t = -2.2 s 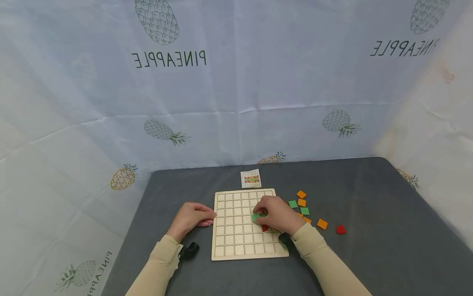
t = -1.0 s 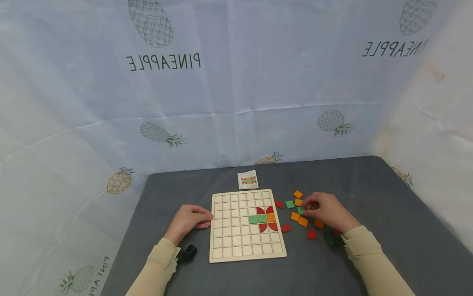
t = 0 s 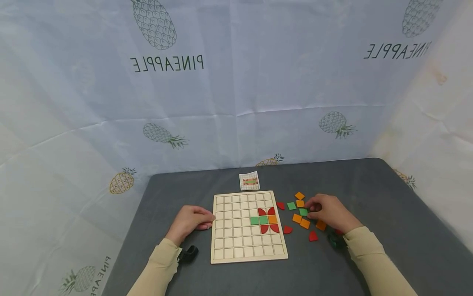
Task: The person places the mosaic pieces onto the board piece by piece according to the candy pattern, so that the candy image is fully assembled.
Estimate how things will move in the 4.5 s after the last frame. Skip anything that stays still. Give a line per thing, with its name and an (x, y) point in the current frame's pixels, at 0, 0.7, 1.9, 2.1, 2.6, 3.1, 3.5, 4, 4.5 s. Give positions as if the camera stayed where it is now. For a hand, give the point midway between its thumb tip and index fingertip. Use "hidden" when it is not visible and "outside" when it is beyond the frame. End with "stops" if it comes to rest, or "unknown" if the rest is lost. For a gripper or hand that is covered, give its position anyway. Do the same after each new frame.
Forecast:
green square tile: (304, 212) (299, 209) (246, 220) stops
right hand: (308, 216) (302, 214) (246, 224) (247, 225) (249, 224) (273, 211) (296, 207) (294, 210) (292, 211)

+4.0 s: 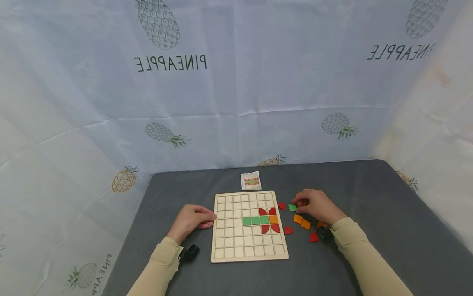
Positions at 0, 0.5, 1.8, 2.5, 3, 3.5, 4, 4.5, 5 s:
green square tile: (293, 207) (290, 208) (237, 221) stops
orange square tile: (301, 203) (301, 203) (301, 203) (301, 203) (301, 203) (301, 203) (301, 203) (301, 204) (285, 201)
right hand: (295, 210) (293, 211) (238, 225) (239, 224) (265, 212) (300, 199) (305, 203) (302, 208) (287, 205)

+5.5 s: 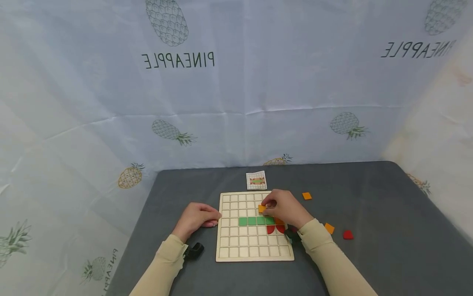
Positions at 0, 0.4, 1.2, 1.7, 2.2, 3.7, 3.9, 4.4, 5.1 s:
orange square tile: (307, 196) (307, 196) (307, 196) (307, 196) (307, 196) (252, 210) stops
right hand: (263, 213) (260, 214) (282, 198) (309, 196) (309, 199) (252, 214) (251, 213) (251, 214) (307, 220)

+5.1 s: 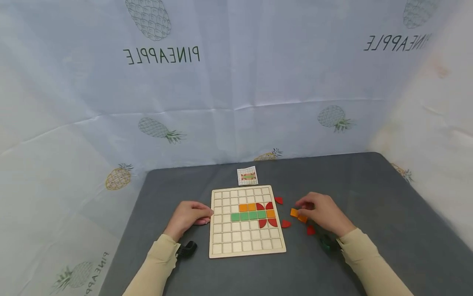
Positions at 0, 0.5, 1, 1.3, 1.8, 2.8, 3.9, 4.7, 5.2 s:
orange square tile: (319, 219) (319, 219) (315, 215) (291, 208) (259, 217) (254, 225) stops
orange square tile: (302, 218) (302, 218) (302, 218) (302, 218) (302, 218) (302, 218) (304, 218) (270, 214) (245, 223)
right hand: (298, 213) (322, 225) (317, 221) (295, 214) (262, 222) (256, 228) (307, 224) (273, 220) (249, 227)

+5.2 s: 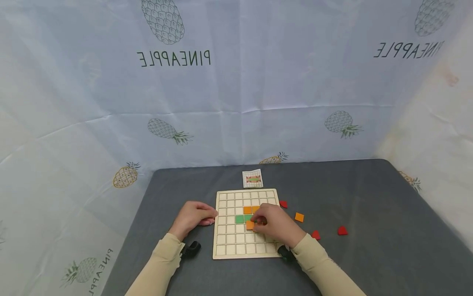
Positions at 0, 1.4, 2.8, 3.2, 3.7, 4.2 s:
red quarter-circle tile: (342, 231) hidden (305, 208) (261, 200) (240, 207) (238, 210)
right hand: (253, 229) (304, 224) (306, 212) (262, 205) (240, 212) (238, 212)

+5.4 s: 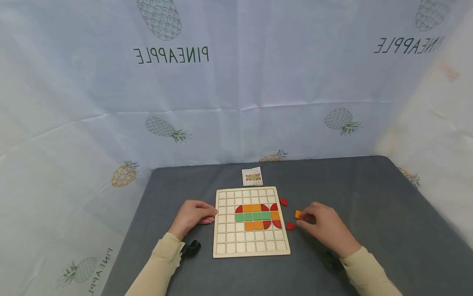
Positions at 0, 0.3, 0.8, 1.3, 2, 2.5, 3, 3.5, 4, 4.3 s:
red quarter-circle tile: (315, 233) (315, 233) (315, 231) (288, 219) (239, 224) stops
right hand: (299, 226) (318, 238) (317, 238) (289, 225) (240, 229) (240, 230) (240, 230) (264, 216) (285, 207) (284, 206)

